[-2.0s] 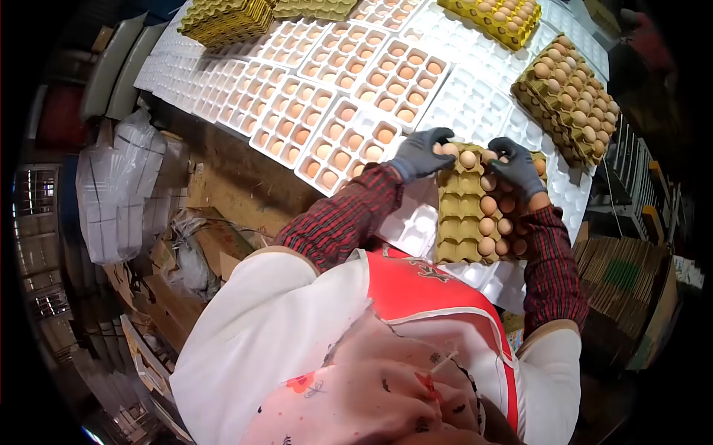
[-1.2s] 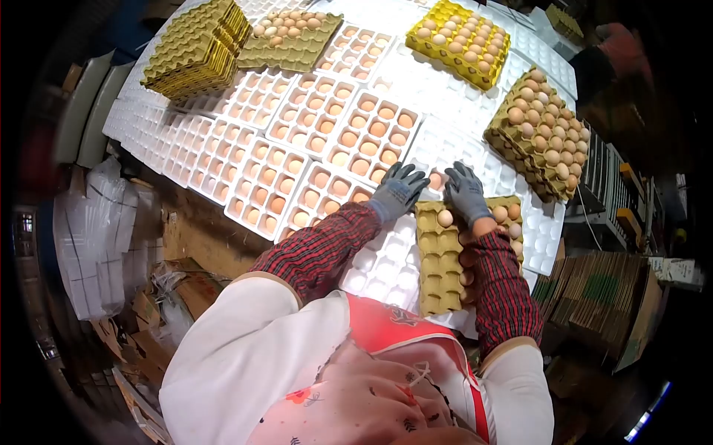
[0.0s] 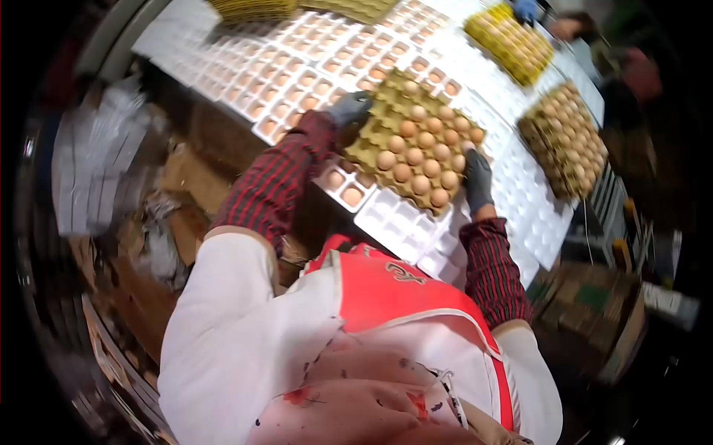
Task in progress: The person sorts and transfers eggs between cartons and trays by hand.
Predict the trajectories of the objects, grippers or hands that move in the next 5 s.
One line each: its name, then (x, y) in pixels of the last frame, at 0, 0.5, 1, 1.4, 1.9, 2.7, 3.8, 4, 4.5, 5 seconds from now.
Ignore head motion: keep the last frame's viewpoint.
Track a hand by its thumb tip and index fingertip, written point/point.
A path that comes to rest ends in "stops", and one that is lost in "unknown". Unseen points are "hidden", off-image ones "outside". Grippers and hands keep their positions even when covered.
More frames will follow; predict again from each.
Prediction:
handful of brown eggs: hidden (406, 178) (427, 179) (427, 158) (542, 233) (548, 239) (533, 227) stops
handful of brown eggs: hidden (440, 199) (469, 181) (472, 163) (544, 258) (544, 258) (540, 243) stops
handful of brown eggs: hidden hidden hidden hidden hidden hidden (395, 147) (389, 144) (400, 120) (416, 119)
handful of brown eggs: hidden hidden hidden hidden hidden hidden (459, 152) (418, 154) (437, 142) (487, 273)
left hand: (378, 96)/(381, 96) (401, 186)/(412, 176) (426, 189)/(437, 170) (428, 172)/(439, 169) (538, 241)/(543, 226) (545, 250)/(550, 240) (384, 178)/(396, 162) (391, 154)/(395, 140) (395, 120)/(407, 112) (411, 131)/(417, 121)
right hand: (469, 149)/(465, 153) (436, 207)/(444, 192) (462, 182)/(472, 170) (463, 168)/(469, 160) (537, 257)/(547, 255) (545, 253)/(559, 249) (449, 153)/(458, 146) (414, 163)/(421, 152) (431, 144)/(435, 136) (478, 273)/(489, 270)

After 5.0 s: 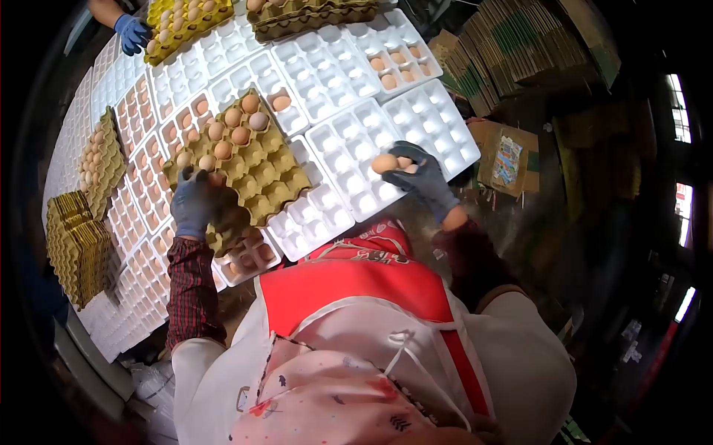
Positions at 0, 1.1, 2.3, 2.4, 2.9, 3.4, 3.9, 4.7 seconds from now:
handful of brown eggs: (205, 178) (404, 126) hidden hidden hidden hidden hidden hidden
handful of brown eggs: (393, 165) (437, 153) hidden hidden hidden hidden hidden hidden
handful of brown eggs: hidden hidden (215, 149) (194, 152) (223, 114) (421, 119) hidden hidden
handful of brown eggs: hidden hidden (234, 130) (245, 97) (332, 114) (459, 149) hidden hidden
left hand: (215, 187)/(208, 176) (411, 114)/(411, 95) (223, 160)/(219, 150) (196, 151)/(199, 131) (232, 112)/(225, 106) (424, 129)/(432, 116) (448, 89)/(446, 70) (173, 145)/(162, 131)
right hand: (386, 177)/(392, 158) (437, 139)/(459, 118) (235, 139)/(226, 124) (239, 109)/(239, 92) (320, 129)/(332, 107) (452, 144)/(463, 128) (434, 109)/(440, 91) (213, 144)/(198, 130)

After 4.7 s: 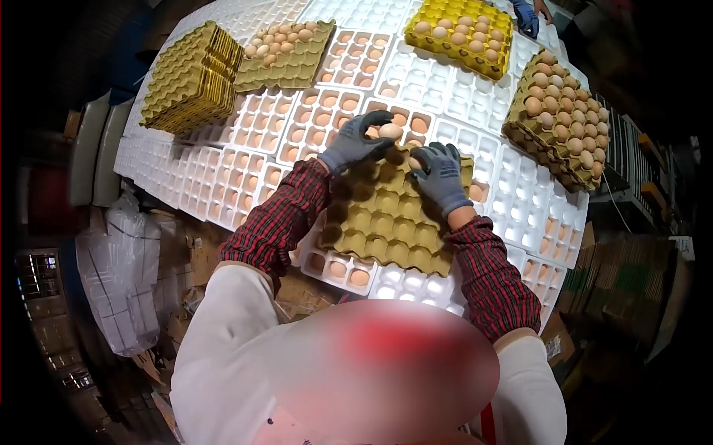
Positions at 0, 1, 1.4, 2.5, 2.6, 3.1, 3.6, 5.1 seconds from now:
olive cardboard egg tray: (396, 208) (166, 54) (169, 67) (176, 71) stops
olive cardboard egg tray: (563, 113) (563, 113) (563, 113) (572, 119) (558, 129) (332, 192) stops
handful of brown eggs: (418, 161) (431, 180) hidden hidden hidden hidden hidden hidden
handful of brown eggs: hidden hidden hidden hidden hidden hidden (335, 243) (358, 206)
handful of brown eggs: hidden hidden hidden hidden hidden hidden (362, 248) (425, 301)
left hand: (392, 139)/(392, 116) (147, 80)/(155, 74) (171, 92)/(159, 91) (552, 107)/(534, 94) (528, 122)/(510, 102) (273, 207)/(264, 191) (341, 256)/(346, 240) (359, 216)/(369, 203)
right hand: (415, 173)/(415, 149) (436, 175)/(446, 157) (435, 211)/(448, 195) (602, 157)/(602, 153) (593, 176)/(593, 172) (364, 238)/(394, 221) (358, 263)/(359, 244) (413, 316)/(423, 290)

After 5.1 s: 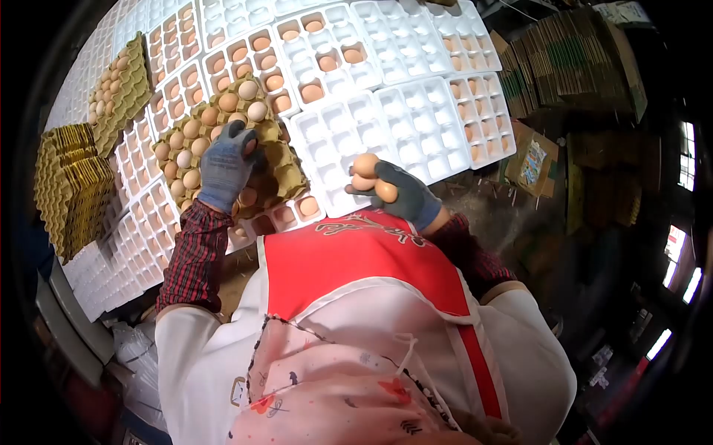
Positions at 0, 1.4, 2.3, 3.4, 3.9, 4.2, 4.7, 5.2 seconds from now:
handful of brown eggs: (247, 146) (462, 139) hidden hidden hidden hidden hidden hidden
handful of brown eggs: (371, 177) (484, 135) hidden hidden hidden hidden hidden hidden
handful of brown eggs: hidden hidden (204, 206) (310, 211) (337, 198) hidden hidden hidden
handful of brown eggs: hidden hidden (241, 179) (384, 168) (387, 168) hidden hidden hidden
handful of brown eggs: hidden hidden hidden hidden hidden hidden (251, 103) (240, 80)
left hand: (255, 153)/(254, 135) (478, 147)/(481, 128) (213, 209)/(204, 201) (317, 224)/(312, 202) (344, 220)/(351, 209) (373, 171)/(369, 151) (213, 142)/(210, 131) (212, 145)/(208, 130)
right hand: (371, 199)/(362, 169) (477, 128)/(482, 110) (233, 192)/(228, 174) (375, 177)/(384, 165) (369, 162)/(366, 144) (380, 124)/(379, 109) (249, 109)/(246, 97) (233, 95)/(234, 72)

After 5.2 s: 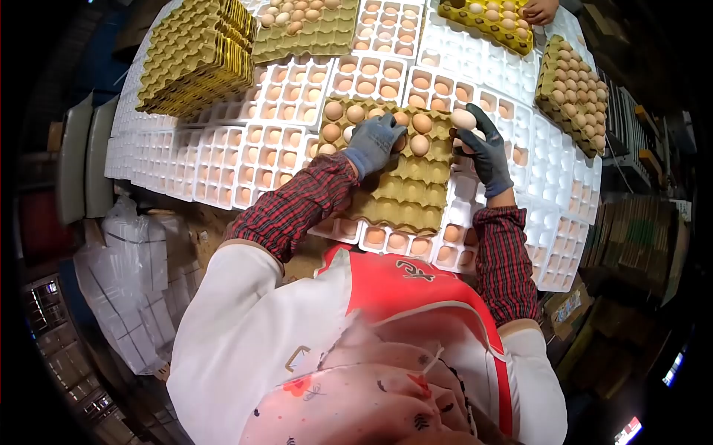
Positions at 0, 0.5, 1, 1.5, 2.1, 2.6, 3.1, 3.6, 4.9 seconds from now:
handful of brown eggs: (396, 138) (394, 113) (406, 108) (420, 117) (458, 208) (487, 193) hidden hidden hidden
handful of brown eggs: (466, 125) (423, 135) (484, 242) (506, 228) (519, 219) (507, 208) hidden hidden hidden
handful of brown eggs: hidden hidden hidden hidden hidden hidden (319, 198) (323, 175) (527, 219)
handful of brown eggs: hidden hidden hidden hidden hidden hidden (337, 207) (345, 177) (544, 234)
left hand: (393, 146)/(401, 132) (409, 115)/(406, 102) (397, 99)/(422, 87) (421, 120)/(420, 109) (456, 210)/(460, 204) (496, 207)/(503, 188) (320, 210)/(325, 189) (324, 185)/(324, 171) (526, 224)/(533, 208)
right hand: (457, 131)/(461, 112) (420, 141)/(423, 131) (490, 237)/(478, 228) (506, 221)/(512, 217) (512, 222)/(521, 210) (504, 206)/(510, 194) (336, 212)/(334, 197) (342, 183)/(343, 165) (547, 235)/(557, 224)

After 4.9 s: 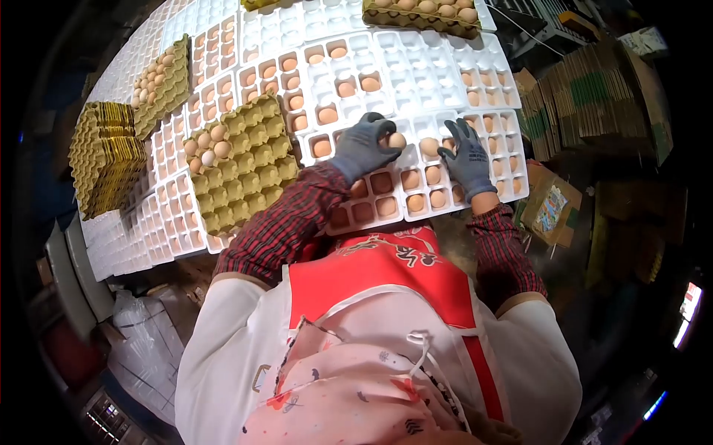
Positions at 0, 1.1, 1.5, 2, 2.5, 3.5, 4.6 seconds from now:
handful of brown eggs: hidden (190, 167) (183, 165) (179, 150) (176, 130) (330, 104) (247, 278)
handful of brown eggs: hidden (212, 154) (208, 135) (201, 127) (319, 124) (362, 95) hidden
left hand: (394, 147)/(394, 126) (196, 175)/(195, 163) (191, 164)/(188, 157) (183, 154)/(179, 137) (177, 140)/(189, 114) (343, 115)/(337, 82) (238, 275)/(248, 263)
right hand: (442, 145)/(449, 126) (219, 163)/(210, 149) (210, 140)/(208, 126) (201, 139)/(202, 129) (315, 115)/(313, 114) (347, 95)/(344, 68) (245, 244)/(226, 230)

